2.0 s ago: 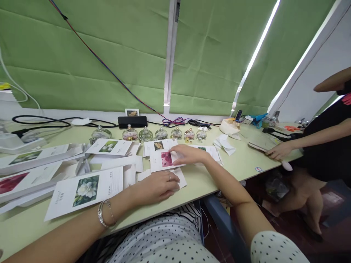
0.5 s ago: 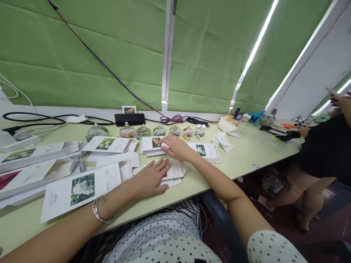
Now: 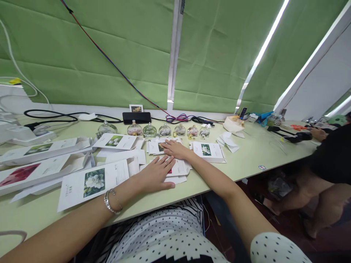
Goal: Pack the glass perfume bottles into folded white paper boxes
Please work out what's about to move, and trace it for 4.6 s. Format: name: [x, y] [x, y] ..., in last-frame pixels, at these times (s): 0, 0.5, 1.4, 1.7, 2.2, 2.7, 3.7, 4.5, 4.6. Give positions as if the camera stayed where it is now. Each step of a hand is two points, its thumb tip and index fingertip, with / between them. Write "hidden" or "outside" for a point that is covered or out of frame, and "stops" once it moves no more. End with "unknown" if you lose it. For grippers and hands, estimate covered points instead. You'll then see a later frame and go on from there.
white paper box with pink flower print: [173, 168] [172, 167] [168, 175] stops

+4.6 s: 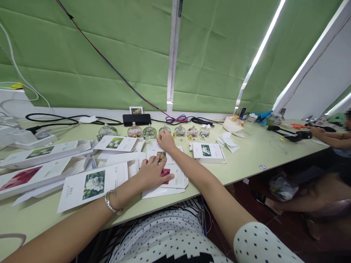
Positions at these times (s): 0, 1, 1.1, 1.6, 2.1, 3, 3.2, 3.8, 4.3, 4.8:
small flat box with white flower print: [207, 150] [207, 150] [207, 150] [207, 150] [207, 150] [205, 152] [205, 152] [209, 155] [218, 150] [218, 150]
right hand: [157, 137]/[158, 139] [156, 136]/[157, 138] [156, 136]/[157, 139] [159, 138]/[158, 138] [186, 119]/[180, 124] [204, 156]/[202, 148] [203, 159]/[202, 150] [205, 160]/[204, 153] [201, 161]/[197, 150] [176, 191]/[166, 188]

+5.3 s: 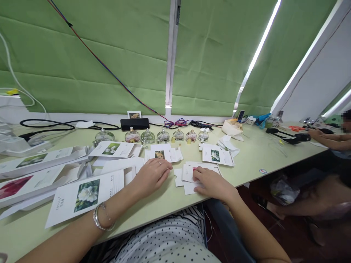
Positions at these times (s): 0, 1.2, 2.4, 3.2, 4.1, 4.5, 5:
white paper box with pink flower print: [193, 173] [161, 191] [169, 182] [170, 182] [171, 183] [171, 183] [173, 185]
plain white inner paper box: [192, 186] [220, 173] stops
left hand: [168, 170]/[171, 170] [175, 179]/[175, 174] [170, 198]/[177, 168] [169, 195]/[176, 171] [170, 197]/[177, 171] [171, 199]/[178, 173] [176, 198]/[181, 173]
right hand: [197, 187]/[197, 183] [174, 195]/[172, 193] [181, 192]/[179, 166] [187, 196]/[181, 166] [186, 194]/[183, 176] [185, 195]/[183, 175] [181, 203]/[176, 168]

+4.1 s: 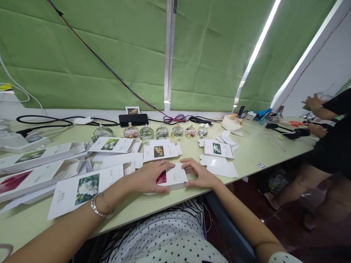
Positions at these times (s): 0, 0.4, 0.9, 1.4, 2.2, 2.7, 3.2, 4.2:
white paper box with pink flower print: [170, 177] [170, 177] [172, 180] [178, 169] [176, 164] [178, 159] [195, 159] [202, 151]
plain white inner paper box: [219, 167] [219, 167] [219, 167] [219, 167] [219, 167] [199, 173] [192, 177] [173, 189]
left hand: [169, 191]/[176, 166] [170, 192]/[177, 167] [175, 192]/[180, 167] [165, 165]/[162, 141] [172, 176]/[173, 164] [172, 172]/[170, 163] unknown
right hand: [185, 188]/[182, 170] [184, 189]/[182, 170] [180, 196]/[175, 163] [193, 173]/[184, 160] [193, 169]/[192, 157] [196, 182]/[192, 172] [194, 162]/[197, 152] [191, 190]/[185, 176]

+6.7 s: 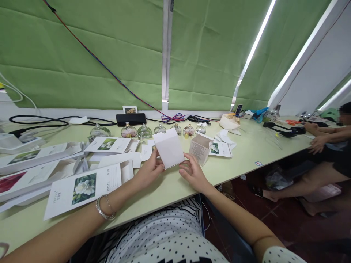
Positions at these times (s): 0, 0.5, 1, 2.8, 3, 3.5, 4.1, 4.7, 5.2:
white paper box with pink flower print: [200, 149] [200, 149] [200, 149] [200, 149] [200, 149] [200, 149] [185, 156] [177, 160] [174, 159]
plain white inner paper box: [169, 149] [168, 148] [172, 161] [176, 167] [177, 169] [176, 166] [165, 164] [158, 150] [160, 155]
left hand: [167, 163]/[165, 149] [164, 156]/[163, 146] [174, 175]/[173, 154] [176, 191]/[181, 162] [177, 192]/[181, 162] [175, 187]/[177, 163] [173, 187]/[174, 175] [171, 165]/[163, 151] [175, 173]/[175, 157]
right hand: [180, 169]/[181, 153] [177, 180]/[173, 161] [178, 172]/[180, 166] [175, 193]/[180, 164] [175, 193]/[182, 164] [192, 165]/[208, 151] [191, 165]/[188, 153] [184, 172]/[177, 157] [180, 171]/[176, 154]

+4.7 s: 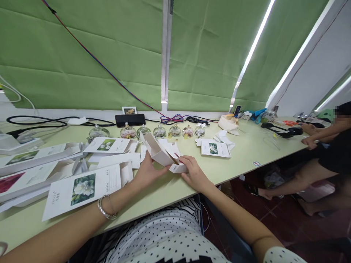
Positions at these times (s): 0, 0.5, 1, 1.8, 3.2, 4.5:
white paper box with pink flower print: [177, 161] [174, 160] [174, 160] [173, 168] [171, 165] [165, 157]
plain white inner paper box: [157, 150] [159, 156] [159, 157] [172, 151] [169, 152] [164, 144]
left hand: [171, 166]/[162, 152] [174, 174]/[174, 158] [174, 174]/[176, 156] [164, 163]/[166, 159] [169, 170]/[164, 153] [166, 164]/[154, 145]
right hand: [183, 172]/[176, 158] [180, 171]/[176, 155] [180, 172]/[176, 155] [179, 173]/[176, 159] [183, 170]/[184, 158] [187, 129]/[189, 127]

